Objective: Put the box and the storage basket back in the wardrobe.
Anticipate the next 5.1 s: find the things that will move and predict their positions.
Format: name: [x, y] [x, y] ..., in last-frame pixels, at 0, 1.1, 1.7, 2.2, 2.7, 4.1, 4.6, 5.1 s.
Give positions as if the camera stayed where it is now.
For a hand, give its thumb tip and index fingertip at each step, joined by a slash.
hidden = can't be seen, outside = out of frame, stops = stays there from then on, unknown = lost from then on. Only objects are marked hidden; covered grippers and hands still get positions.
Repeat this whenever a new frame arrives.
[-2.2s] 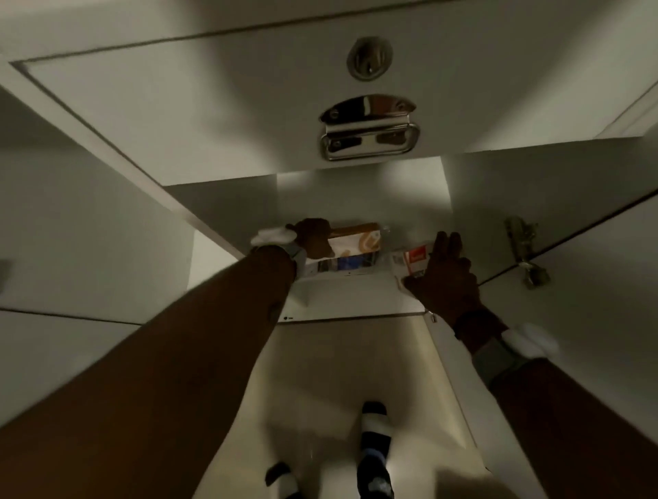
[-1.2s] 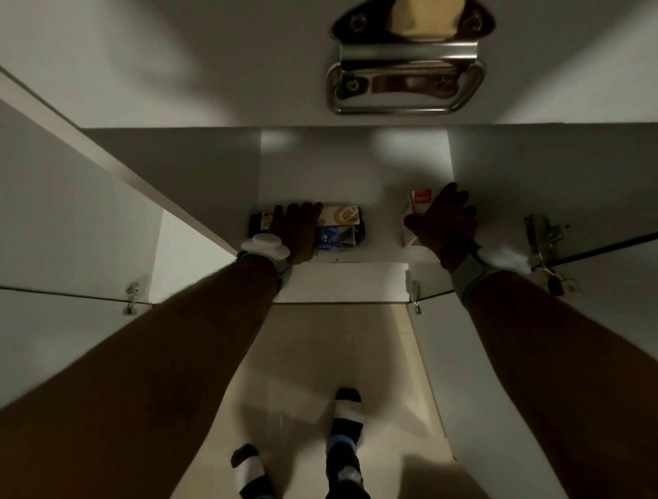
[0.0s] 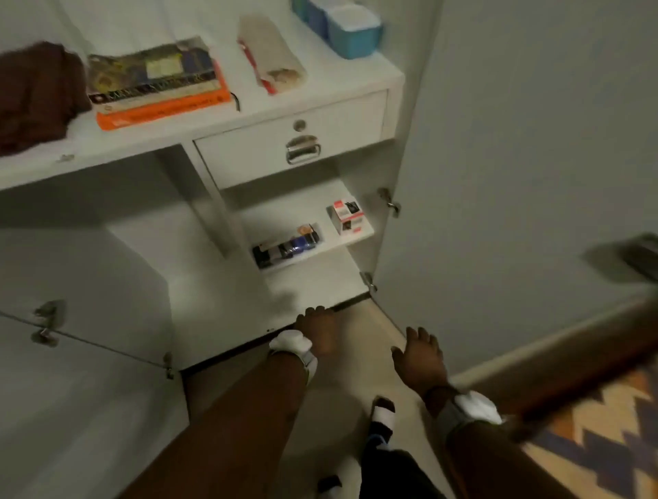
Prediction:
gray storage basket with handle: hidden outside outside outside [376, 395] [317, 282] stops
left hand: [329, 336]/[326, 325] outside outside outside [305, 440]/[302, 456] [316, 337]/[318, 341] [311, 342]/[314, 345] [305, 390]/[307, 396]
right hand: [394, 349]/[409, 331] outside outside outside [382, 392]/[381, 402] [313, 265]/[312, 268] unknown

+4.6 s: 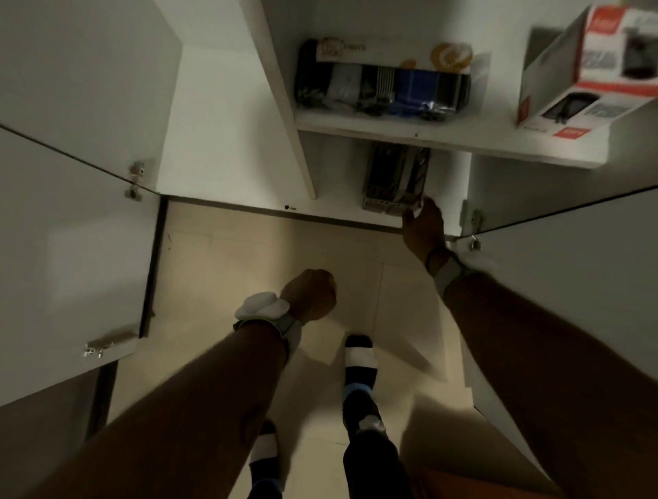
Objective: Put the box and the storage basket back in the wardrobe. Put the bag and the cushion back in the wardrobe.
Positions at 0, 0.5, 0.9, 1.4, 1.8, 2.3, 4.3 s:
left hand: [325, 289]/[329, 292] outside/[224, 491] outside unknown

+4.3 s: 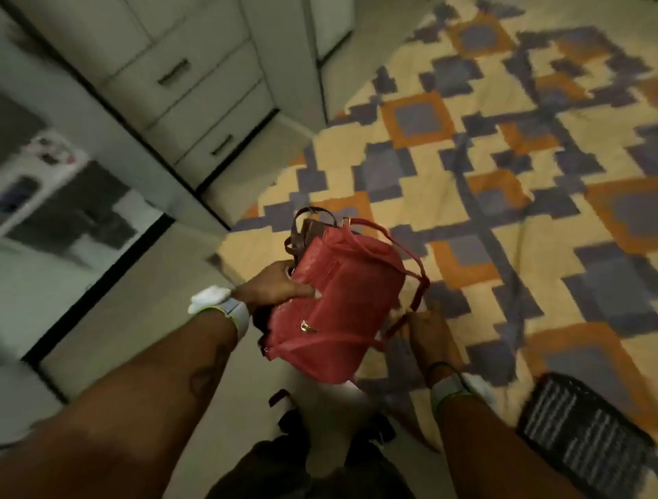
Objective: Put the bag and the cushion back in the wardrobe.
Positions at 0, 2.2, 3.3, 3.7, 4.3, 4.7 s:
red bag bundled with a dark bag: [337, 300] outside [21, 310] stops
left hand: [321, 294]/[314, 277] outside outside unknown
right hand: [406, 306]/[416, 303] outside [6, 312]/[17, 307] unknown

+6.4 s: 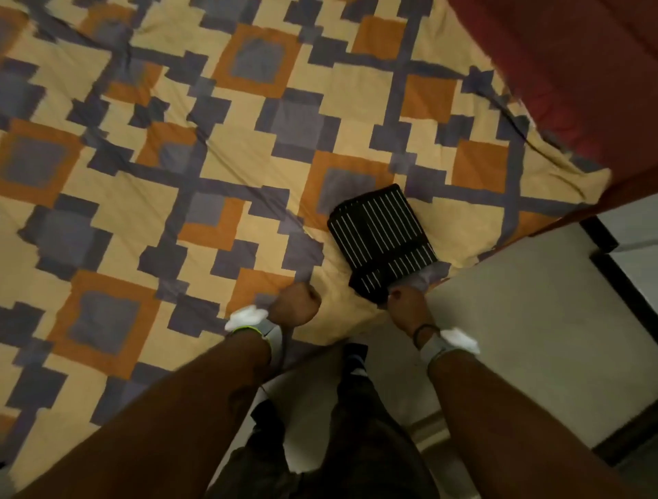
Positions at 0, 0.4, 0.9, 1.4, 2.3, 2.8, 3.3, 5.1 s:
black cushion with white stripes: [381, 241] [376, 239] [348, 251] [159, 418] outside outside outside outside
left hand: [316, 296]/[314, 308] [362, 258]/[354, 263] [320, 268]/[314, 270] outside outside outside outside outside
right hand: [393, 302]/[389, 300] [405, 237]/[423, 232] [379, 244]/[383, 237] [184, 400]/[179, 388] outside outside outside outside

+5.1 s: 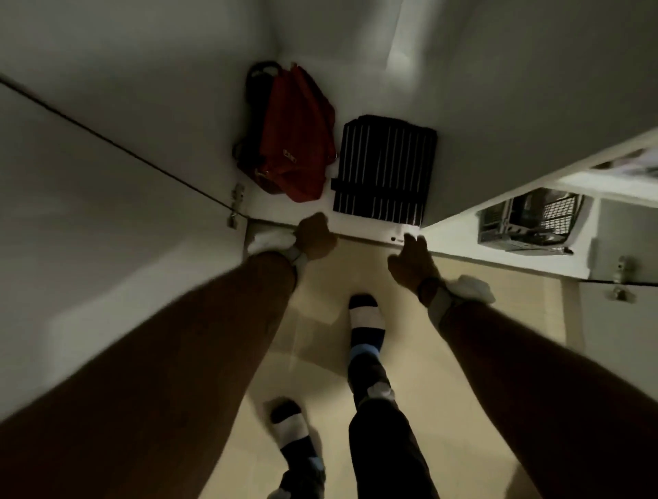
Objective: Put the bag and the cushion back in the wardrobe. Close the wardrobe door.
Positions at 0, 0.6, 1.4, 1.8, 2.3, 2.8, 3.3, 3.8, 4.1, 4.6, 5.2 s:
left hand: [332, 233]/[325, 223] outside unknown
right hand: [392, 257]/[409, 235] outside unknown

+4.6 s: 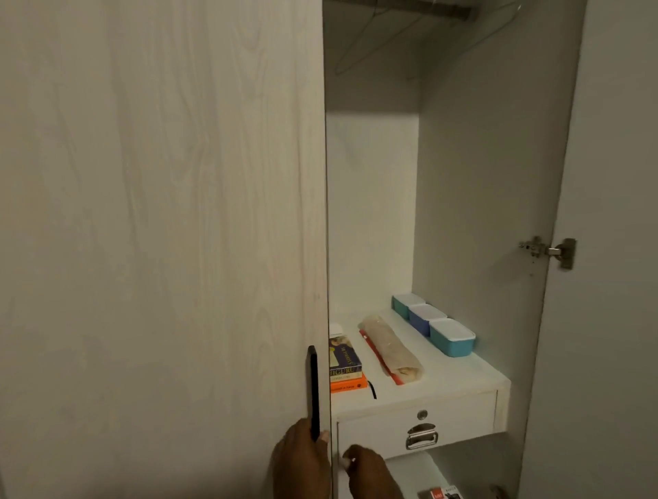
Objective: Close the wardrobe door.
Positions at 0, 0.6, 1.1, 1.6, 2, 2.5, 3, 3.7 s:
plain wardrobe door with black handle: [164, 247] [188, 351] stops
wardrobe door with lock and paper notice: [601, 257] [601, 257] outside outside outside [508, 355] [457, 284] [460, 247]
left hand: [327, 443]/[318, 429] [650, 493]/outside outside outside outside [363, 441]/[354, 414] [304, 406]/[282, 342] [300, 410]/[284, 343]
right hand: [346, 459]/[342, 461] outside outside outside outside [388, 432]/[412, 371] [353, 395]/[361, 332] [344, 391]/[359, 327]

